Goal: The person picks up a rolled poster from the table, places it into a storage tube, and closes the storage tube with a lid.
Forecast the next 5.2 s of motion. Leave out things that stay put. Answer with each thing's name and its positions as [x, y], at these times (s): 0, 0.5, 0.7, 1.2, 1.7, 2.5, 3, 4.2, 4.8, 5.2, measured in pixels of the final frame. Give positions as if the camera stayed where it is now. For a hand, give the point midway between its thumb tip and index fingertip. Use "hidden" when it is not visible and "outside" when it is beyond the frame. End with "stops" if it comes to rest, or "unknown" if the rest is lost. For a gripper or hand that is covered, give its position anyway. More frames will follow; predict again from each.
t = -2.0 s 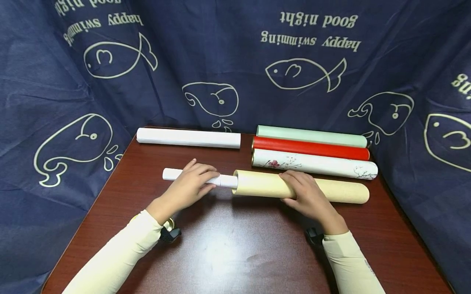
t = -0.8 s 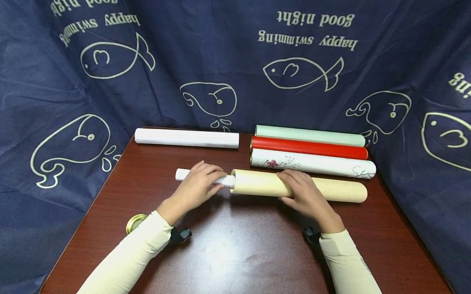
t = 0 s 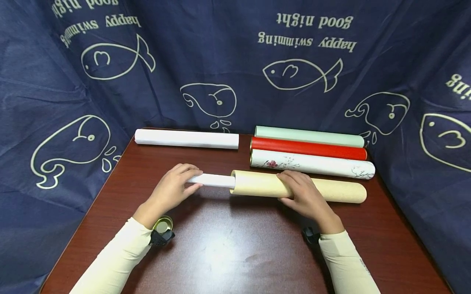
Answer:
left hand: [206, 180] [220, 183] [226, 185] [213, 182] [213, 183] [234, 193] [201, 195] [178, 222] [177, 229] [174, 230]

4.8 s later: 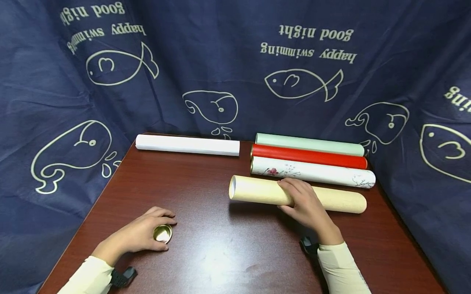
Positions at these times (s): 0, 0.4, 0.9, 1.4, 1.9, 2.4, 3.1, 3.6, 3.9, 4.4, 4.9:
cream yellow storage tube: [298, 194] [295, 193] [296, 194] [296, 195] [296, 195] [295, 196] [298, 195] [313, 191] [314, 189] stops
gold metal lid: [163, 234] [161, 234] [181, 213] [215, 193] [228, 191] [229, 191] [233, 193] [247, 184] [249, 180] stops
left hand: [176, 236] [174, 237] [192, 214] [224, 194] [236, 192] [236, 193] [237, 194] [204, 197] [202, 202] [203, 204] unknown
right hand: [284, 195] [283, 195] [283, 196] [283, 197] [282, 199] [282, 200] [284, 200] [295, 192] [297, 188] [300, 187] [300, 192]

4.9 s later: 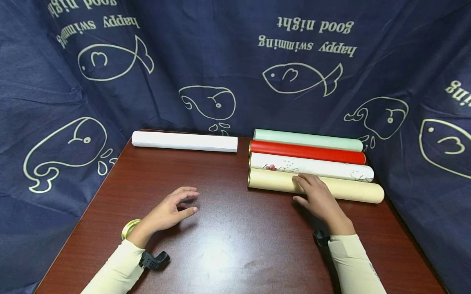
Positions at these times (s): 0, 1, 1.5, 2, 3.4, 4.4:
thick rolled white poster: [185, 141] [185, 141] [185, 141] [184, 143] [183, 153] [214, 197]
right hand: [299, 188] [307, 164] [303, 143] [297, 138] [293, 139] [291, 141]

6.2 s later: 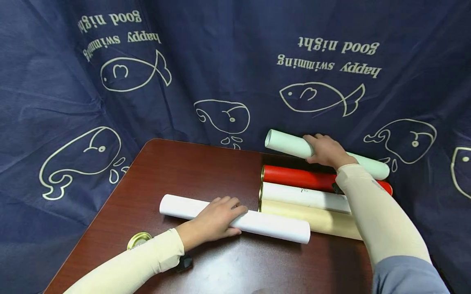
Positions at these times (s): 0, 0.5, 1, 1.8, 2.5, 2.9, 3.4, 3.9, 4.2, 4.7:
thick rolled white poster: [233, 218] [227, 215] [194, 198] [172, 194] [174, 195] [172, 193] [169, 203] [173, 201] [182, 201] [197, 205]
mint green storage tube: [327, 154] [355, 177] [337, 213] [324, 214] [323, 214] [321, 216] [319, 217] [321, 216] [318, 216] [316, 217]
left hand: [249, 222] [243, 216] [208, 199] [187, 195] [193, 196] [194, 197] [200, 208] [206, 208] [217, 208] [232, 210]
right hand: [309, 149] [333, 167] [324, 203] [312, 213] [307, 213] [304, 214] [301, 216] [303, 215] [300, 216] [297, 216]

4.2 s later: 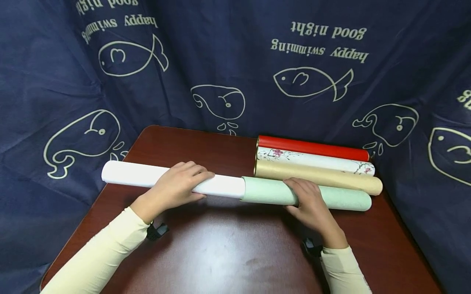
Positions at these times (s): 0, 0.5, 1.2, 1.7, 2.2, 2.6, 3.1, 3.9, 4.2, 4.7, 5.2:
thick rolled white poster: [181, 180] [196, 184] [209, 187] [209, 185] [219, 187] [228, 188] [232, 187] [221, 188] [217, 188] [221, 190] [233, 192]
left hand: [214, 187] [228, 189] [240, 192] [200, 185] [206, 186] [224, 188] [239, 189] [211, 187] [196, 187] [206, 190] [230, 193]

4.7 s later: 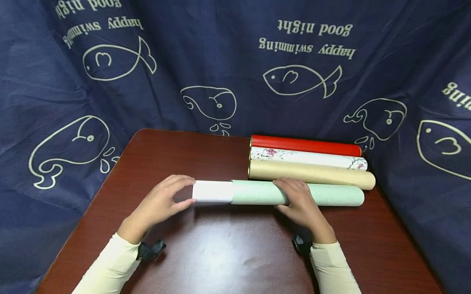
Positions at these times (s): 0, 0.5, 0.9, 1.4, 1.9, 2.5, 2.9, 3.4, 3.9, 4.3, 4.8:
thick rolled white poster: [214, 192] [226, 193] hidden hidden hidden hidden hidden hidden hidden hidden hidden
gold metal lid: [134, 230] [134, 230] [134, 230] [134, 230] [134, 230] [136, 228] [138, 228] [143, 225] [198, 197] [226, 193] [229, 192]
left hand: [199, 193] [223, 194] [236, 194] [235, 198] [169, 211] [152, 224] [151, 226] [154, 225] [207, 195] [234, 191] [235, 192]

